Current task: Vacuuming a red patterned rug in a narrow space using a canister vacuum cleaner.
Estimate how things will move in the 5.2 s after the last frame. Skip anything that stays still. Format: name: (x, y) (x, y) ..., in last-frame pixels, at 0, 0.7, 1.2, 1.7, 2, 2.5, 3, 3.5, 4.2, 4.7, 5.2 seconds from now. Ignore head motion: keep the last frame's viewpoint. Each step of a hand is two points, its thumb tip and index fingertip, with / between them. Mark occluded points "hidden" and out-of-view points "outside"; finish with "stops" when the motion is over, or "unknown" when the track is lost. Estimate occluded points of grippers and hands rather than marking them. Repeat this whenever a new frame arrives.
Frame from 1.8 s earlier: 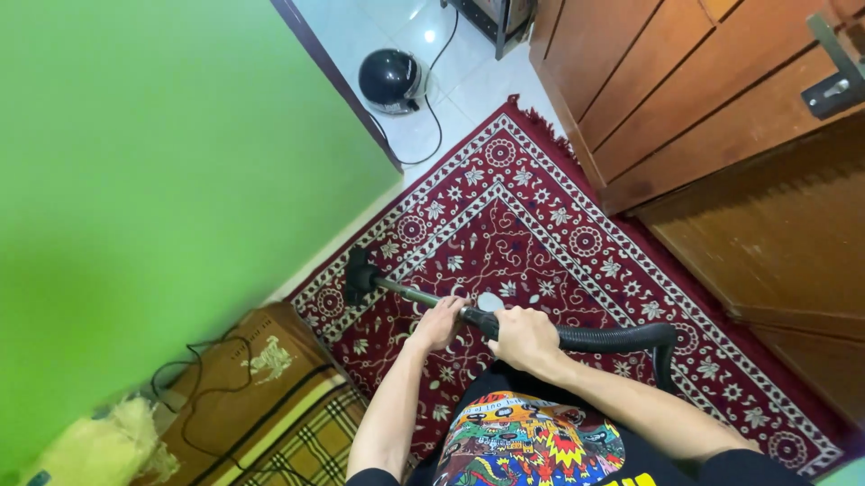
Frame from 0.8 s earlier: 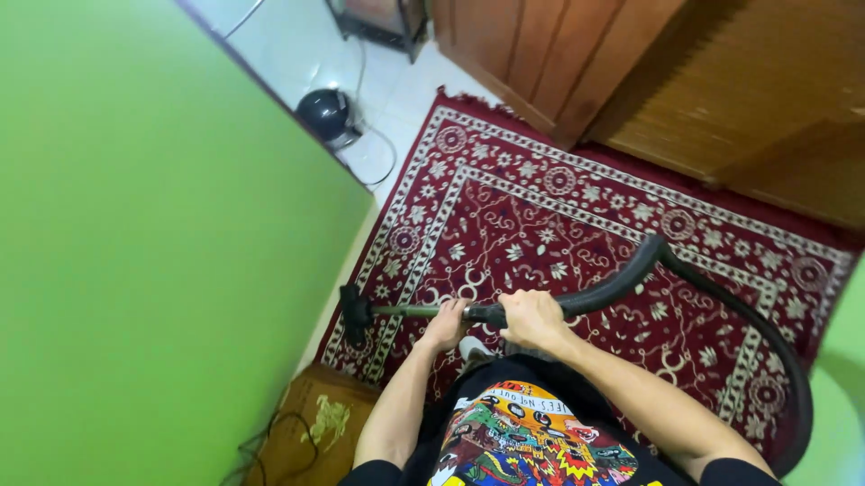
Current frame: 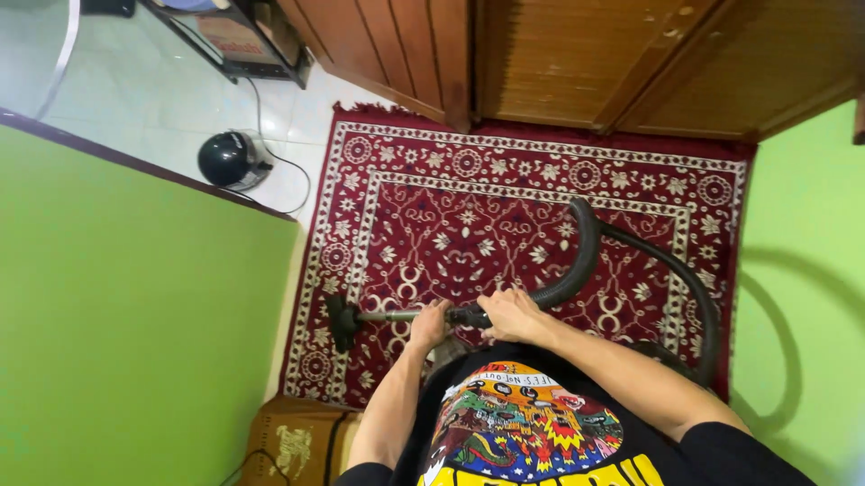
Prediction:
vacuum cleaner wand with floor head and black hose: (404, 316) (538, 323) (580, 357) (695, 340) (727, 336) (711, 306) (692, 284) (705, 308) (666, 266) (712, 325) (660, 270)
left hand: (446, 326)/(452, 307) (581, 345)/(573, 319) (616, 376)/(617, 354) (748, 391)/(756, 378) (770, 403)/(799, 394) (746, 362)/(755, 358) (715, 344)/(721, 319) (727, 363)/(743, 349) (677, 327)/(688, 302) (731, 379)/(769, 366) (671, 317)/(698, 298)
right hand: (484, 335)/(486, 307) (637, 370)/(630, 343) (698, 417)/(697, 393) (850, 459)/(855, 451) outside (806, 430)/(815, 426) (768, 392)/(768, 386) (790, 426)/(798, 427) (734, 376)/(737, 362) (826, 463)/(822, 443) (734, 370)/(739, 367)

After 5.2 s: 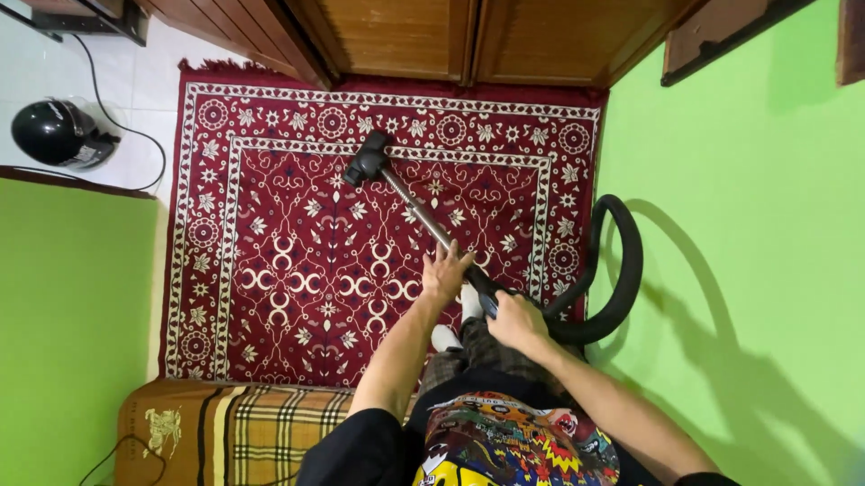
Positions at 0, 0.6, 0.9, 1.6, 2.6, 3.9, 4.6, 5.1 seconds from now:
vacuum cleaner wand with floor head and black hose: (432, 227) (475, 282) (444, 251) (460, 285) (441, 258) (448, 257) (411, 218) (462, 265)
left hand: (444, 273)/(475, 251) (509, 332)/(527, 323) (470, 302)/(491, 293) (489, 346)/(516, 328) (471, 307)/(492, 290) (476, 305)/(491, 285) (445, 267)/(453, 240) (506, 321)/(521, 296)
right hand: (490, 318)/(496, 314) (544, 402)/(554, 384) (498, 359)/(507, 341) (527, 396)/(535, 383) (493, 366)/(507, 359) (496, 354)/(508, 354) (453, 293)/(469, 293) (537, 355)/(544, 348)

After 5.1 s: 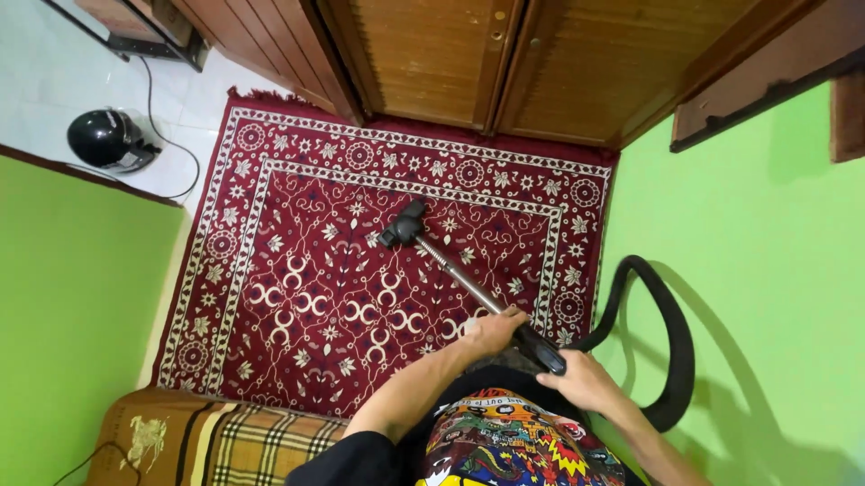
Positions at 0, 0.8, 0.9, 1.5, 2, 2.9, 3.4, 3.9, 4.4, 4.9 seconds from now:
vacuum cleaner wand with floor head and black hose: (474, 289) (444, 238) (453, 249) (467, 270) (433, 229) (467, 278) (411, 233) (322, 170) (267, 126) (219, 60)
left hand: (512, 348)/(529, 325) (476, 274)/(484, 266) (488, 283)/(500, 282) (501, 321)/(523, 314) (462, 271)/(468, 241) (510, 330)/(525, 305) (456, 277)/(466, 262) (369, 207)/(376, 185) (312, 165)/(320, 137) (266, 99)/(272, 69)
right hand: (542, 381)/(549, 376) (494, 306)/(503, 306) (514, 325)/(524, 322) (524, 358)/(537, 356) (462, 282)/(483, 280) (527, 360)/(540, 351) (474, 302)/(480, 293) (375, 224)/(384, 218) (308, 167)/(321, 160) (264, 90)/(279, 85)

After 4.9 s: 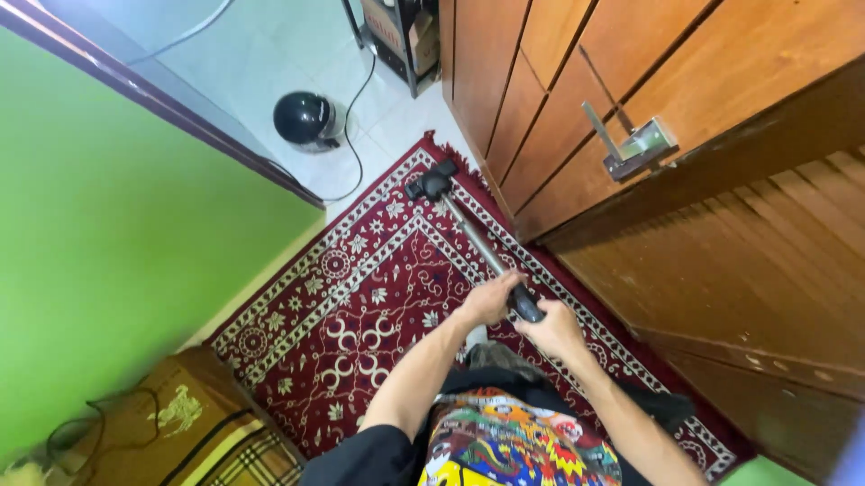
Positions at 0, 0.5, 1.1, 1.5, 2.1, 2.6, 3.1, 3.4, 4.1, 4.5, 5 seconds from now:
vacuum cleaner wand with floor head and black hose: (484, 250) (460, 220) (488, 273) (484, 256) (476, 241) (501, 272) (494, 237) (485, 245) (488, 260) (486, 262) (536, 299)
left hand: (499, 306)/(523, 283) (474, 274)/(494, 246) (520, 335)/(537, 305) (519, 313)/(539, 287) (503, 298)/(518, 272) (541, 339)/(548, 314) (525, 284)/(531, 260) (493, 288)/(509, 272) (527, 318)/(527, 297) (511, 318)/(519, 296) (566, 361)/(570, 339)
right hand: (514, 333)/(528, 328) (477, 289)/(493, 286) (538, 361)/(549, 358) (537, 337)/(546, 335) (516, 328)/(527, 317) (562, 361)/(564, 359) (542, 303)/(551, 302) (527, 314)/(535, 309) (552, 338)/(559, 343) (535, 339)/(541, 338) (618, 391)/(623, 398)

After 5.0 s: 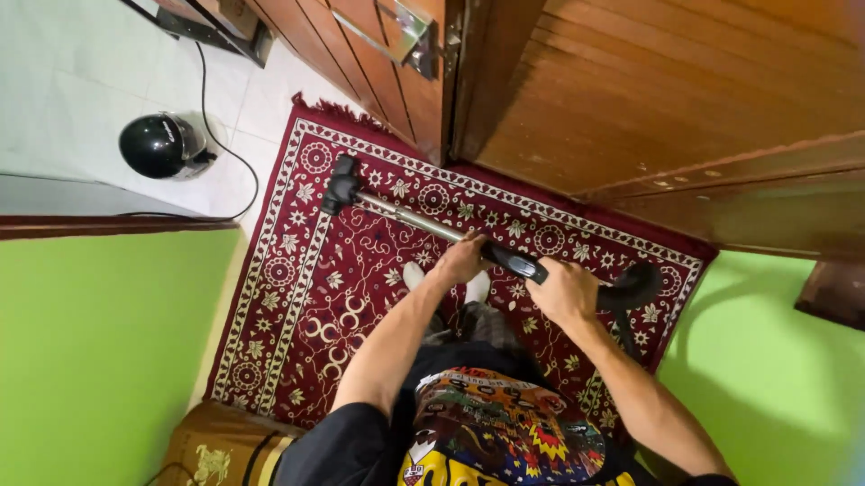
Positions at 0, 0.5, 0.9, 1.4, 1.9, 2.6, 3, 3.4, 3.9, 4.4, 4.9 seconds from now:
vacuum cleaner wand with floor head and black hose: (434, 227) (418, 227) (371, 209) (410, 224) (462, 222) (336, 154) (324, 150) (375, 179) (425, 192) (362, 163) (333, 150)
left hand: (492, 268)/(489, 245) (474, 272)/(476, 243) (420, 249)/(418, 226) (462, 262)/(469, 242) (518, 271)/(516, 244) (406, 196)/(406, 172) (388, 188)/(387, 164) (451, 221)/(444, 200) (499, 230)/(491, 205) (435, 203)/(431, 179) (401, 190)/(398, 162)
right hand: (532, 278)/(539, 283) (511, 294)/(517, 288) (444, 265)/(453, 261) (507, 287)/(514, 285) (558, 290)/(565, 292) (426, 208)/(436, 203) (404, 199)/(413, 193) (482, 243)/(489, 237) (539, 241)/(544, 239) (464, 219)/(472, 210) (418, 201)/(425, 192)

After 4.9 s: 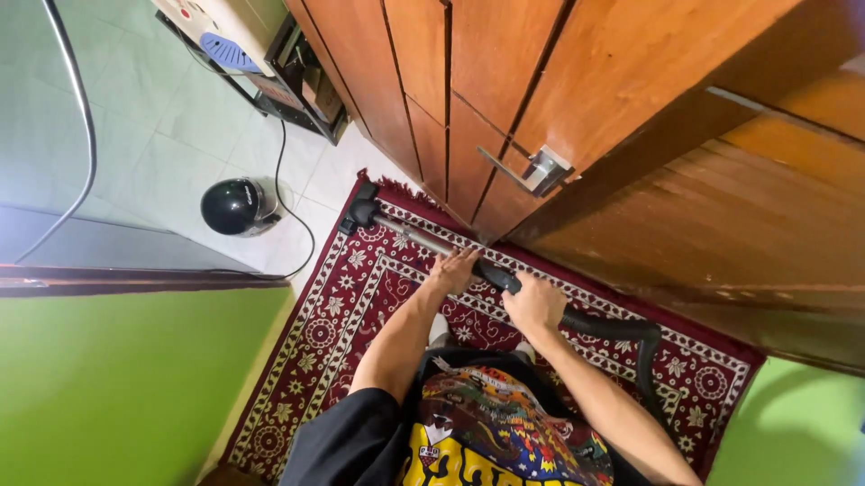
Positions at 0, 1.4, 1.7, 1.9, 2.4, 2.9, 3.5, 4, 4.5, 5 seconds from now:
vacuum cleaner wand with floor head and black hose: (428, 240) (449, 236) (441, 244) (461, 267) (510, 282) (461, 252) (437, 244) (486, 277) (464, 253) (412, 238)
left hand: (483, 281)/(480, 254) (487, 268)/(492, 254) (485, 277)/(487, 260) (512, 306)/(509, 283) (574, 329)/(571, 302) (507, 293)/(509, 269) (486, 283)/(487, 260) (546, 325)/(542, 300) (518, 289)/(516, 268) (461, 276)/(463, 255)
right hand: (507, 296)/(513, 288) (528, 287)/(531, 288) (516, 299)/(522, 294) (543, 330)/(547, 320) (616, 352)/(619, 345) (540, 314)/(545, 310) (519, 305)/(524, 296) (586, 348)/(589, 341) (553, 310)/(558, 300) (486, 294)/(492, 281)

